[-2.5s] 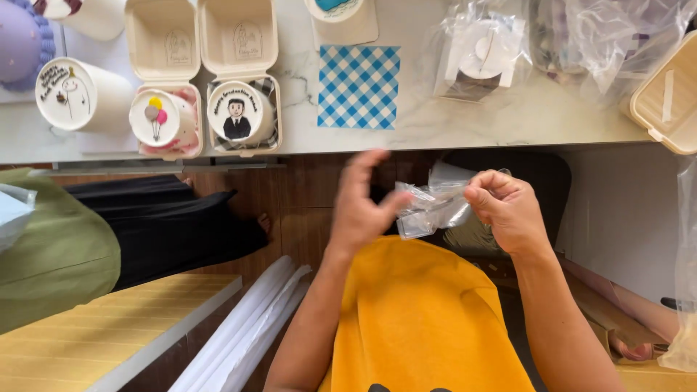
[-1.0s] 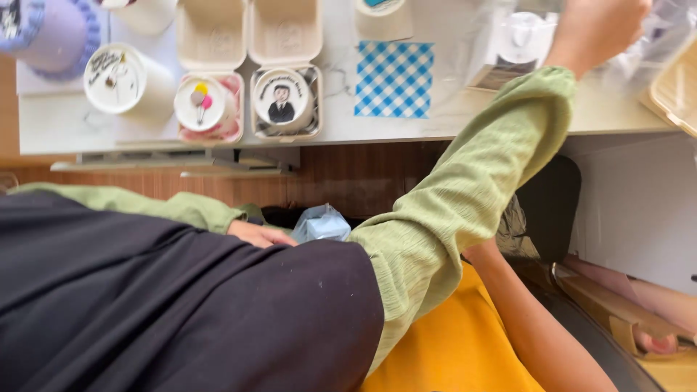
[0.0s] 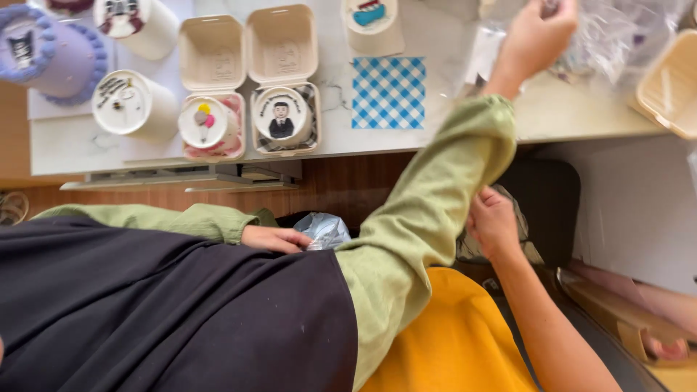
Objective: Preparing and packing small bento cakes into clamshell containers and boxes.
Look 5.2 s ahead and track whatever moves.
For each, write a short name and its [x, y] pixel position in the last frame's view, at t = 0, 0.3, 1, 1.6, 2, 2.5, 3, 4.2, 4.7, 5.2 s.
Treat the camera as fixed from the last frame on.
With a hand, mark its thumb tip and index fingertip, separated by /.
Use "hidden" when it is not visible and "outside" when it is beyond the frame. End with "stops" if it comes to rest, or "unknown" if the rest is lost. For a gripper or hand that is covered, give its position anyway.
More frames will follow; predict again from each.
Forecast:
clear plastic spoon packet: hidden hidden [345, 270] [332, 283] [328, 286] [325, 281] [322, 276] [474, 200] [507, 96] outside
clear plastic spoon: hidden [376, 202] [355, 290] [246, 233] [221, 235] hidden hidden hidden hidden hidden
left hand: [348, 189]/[364, 211] [284, 235]/[305, 252] [345, 286]/[343, 287] [331, 293]/[332, 299] [314, 297]/[312, 294] [285, 294]/[283, 263] [309, 295]/[296, 280] [454, 185]/[459, 186] [524, 60]/[505, 40] outside
right hand: [467, 190]/[464, 190] [400, 231]/[391, 218] [372, 272]/[370, 272] [266, 228]/[263, 221] [238, 234]/[239, 230] [242, 244]/[244, 240] [238, 247]/[238, 242] [462, 226]/[463, 222] [517, 97]/[518, 77] outside

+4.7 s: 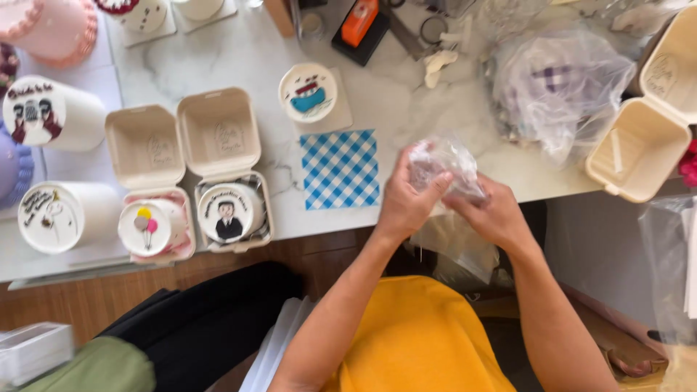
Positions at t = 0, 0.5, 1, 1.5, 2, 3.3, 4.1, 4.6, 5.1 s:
clear plastic spoon packet: [446, 180] [470, 17] outside outside outside [443, 3] stops
blue gingham paper square: [340, 169] [340, 169] [340, 169] [340, 169] [340, 169] [340, 169] [321, 193] [315, 202] [322, 198]
left hand: [447, 179]/[429, 150] [451, 16]/[449, 5] outside outside [480, 16]/[476, 0] [456, 55]/[451, 35] [331, 234]/[313, 210] [326, 234]/[309, 220] [331, 227]/[318, 217]
right hand: [451, 200]/[450, 176] [500, 50]/[520, 25] [598, 155]/[587, 143] [550, 69]/[546, 61] [516, 57]/[513, 51] [468, 54]/[483, 31] [421, 122]/[415, 113] unknown

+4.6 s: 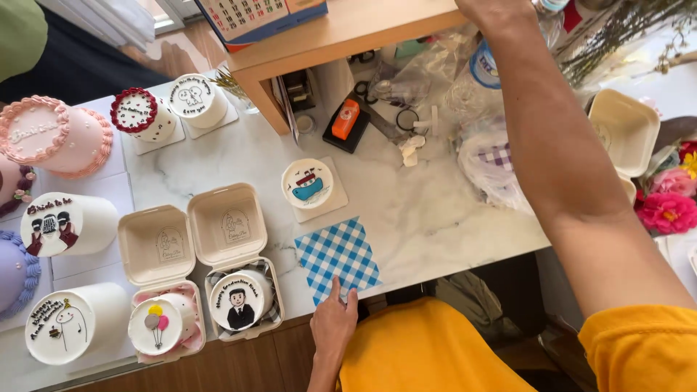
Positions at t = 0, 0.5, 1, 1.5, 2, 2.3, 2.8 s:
offset spatula with black handle: hidden hidden [523, 191] [521, 199] [520, 195] [518, 193] [460, 151]
small white cake with boat drawing: [308, 184] [308, 184] [308, 184] [327, 181] [351, 178] [372, 178] [404, 178]
white square cake board: [318, 192] [318, 192] [318, 192] [334, 187] [356, 185] [374, 184] [403, 185]
blue gingham paper square: [338, 259] [344, 256] [356, 254] stops
left hand: [354, 290]/[334, 278] [360, 284]/[344, 275] [346, 244]/[330, 234] [315, 216]/[304, 206] [332, 210]/[327, 198] [350, 208]/[345, 196] [362, 209]/[360, 195]

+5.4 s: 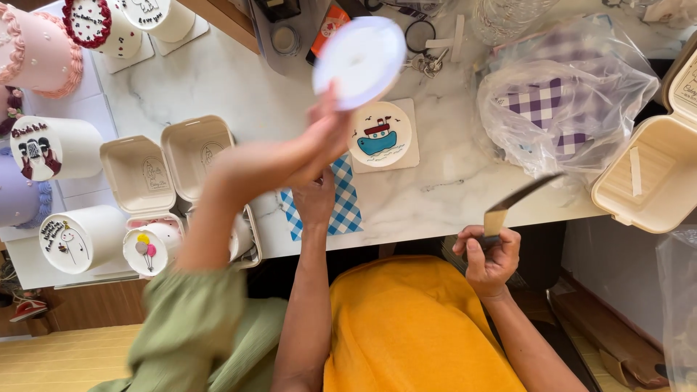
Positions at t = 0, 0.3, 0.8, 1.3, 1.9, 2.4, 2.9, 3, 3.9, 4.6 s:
offset spatula with black handle: [501, 211] [447, 168] [415, 153] [410, 149] [413, 144] [413, 148] [408, 150] [407, 150] [403, 167] [398, 172]
left hand: [328, 170]/[322, 171] [320, 173]/[315, 163] [353, 190]/[334, 163] [350, 185]/[334, 159] [352, 181]/[330, 113] [350, 181]/[333, 114] stops
right hand: [472, 241]/[488, 232] [439, 216]/[451, 201] [420, 187]/[424, 174] [422, 188]/[425, 172] [421, 184]/[427, 167] [418, 186]/[424, 169] [412, 187]/[420, 170] [411, 187]/[419, 169] [406, 192]/[412, 175] [400, 194]/[403, 176]

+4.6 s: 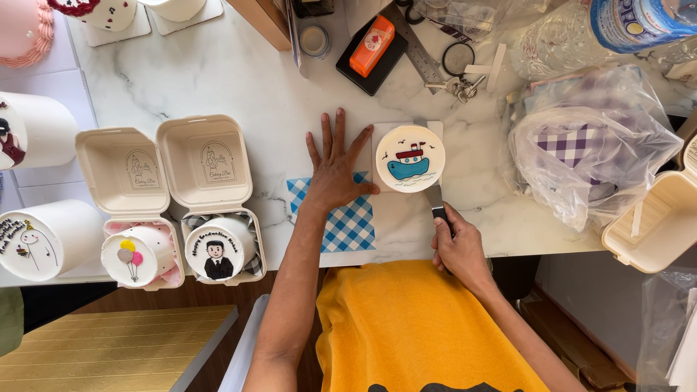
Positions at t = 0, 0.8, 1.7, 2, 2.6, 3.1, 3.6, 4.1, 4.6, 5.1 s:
offset spatula with black handle: [435, 196] [434, 195] [428, 196] [422, 197] [425, 196] [431, 206] [428, 204] [425, 195] [413, 198] [402, 199]
right hand: [436, 220]/[436, 200] [438, 219]/[436, 200] [431, 217]/[429, 200] [422, 218]/[421, 200] [427, 215]/[423, 198] [432, 221]/[432, 205] [430, 220]/[427, 201] [429, 215]/[424, 198] [414, 220]/[409, 213] [400, 220]/[395, 216]

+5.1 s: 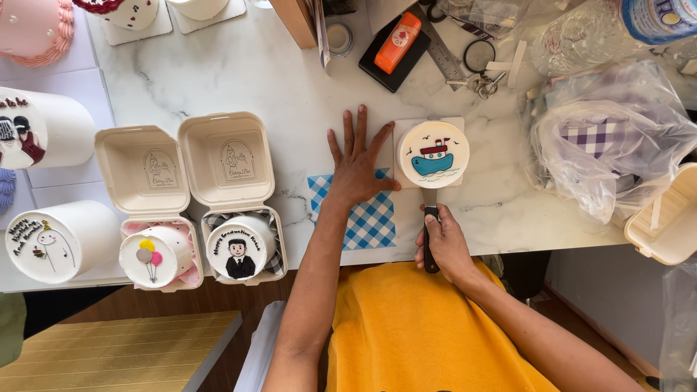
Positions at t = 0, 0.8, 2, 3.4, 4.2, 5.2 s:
offset spatula with black handle: [429, 196] [425, 198] [430, 198] [413, 198] [406, 196] [413, 201]
right hand: [428, 217]/[421, 213] [425, 217]/[417, 208] [431, 219]/[424, 207] [410, 216]/[404, 207] [402, 214]/[394, 205] [409, 220]/[403, 210]

